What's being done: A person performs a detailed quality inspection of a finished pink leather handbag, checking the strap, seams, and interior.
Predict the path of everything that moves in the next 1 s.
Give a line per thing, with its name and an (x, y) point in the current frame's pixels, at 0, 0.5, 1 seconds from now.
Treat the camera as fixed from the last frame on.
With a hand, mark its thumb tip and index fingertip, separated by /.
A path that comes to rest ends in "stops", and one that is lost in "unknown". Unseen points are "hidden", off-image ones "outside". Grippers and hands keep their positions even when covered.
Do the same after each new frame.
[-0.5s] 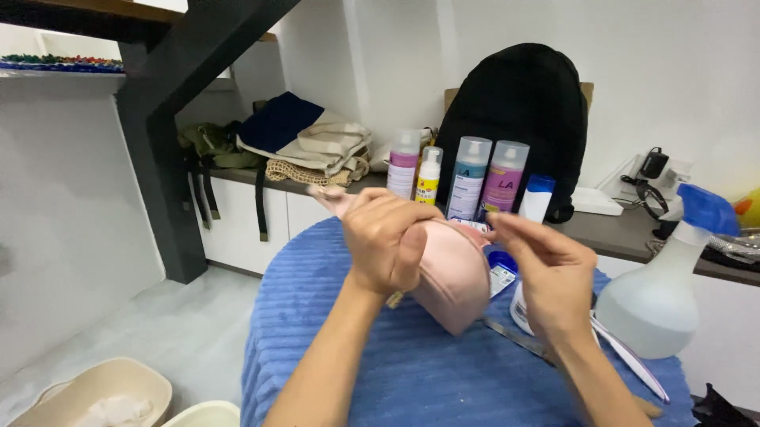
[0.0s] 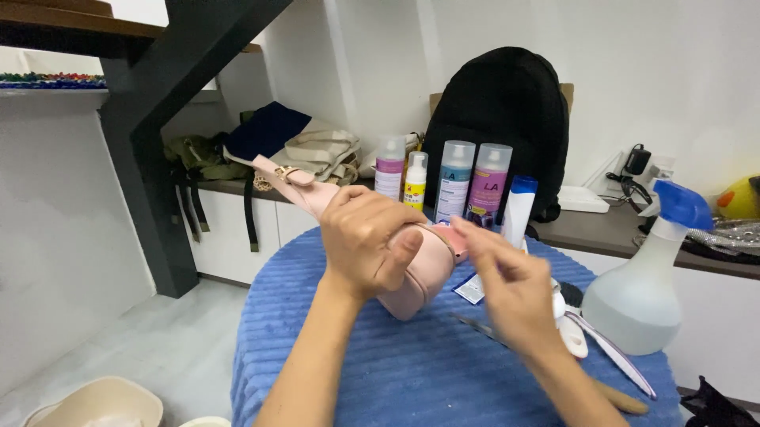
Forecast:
left hand: (424, 236)/(426, 224) (385, 206)/(336, 162) (362, 179)/(363, 185)
right hand: (469, 243)/(453, 227) (456, 244)/(437, 232) (451, 251)/(436, 242)

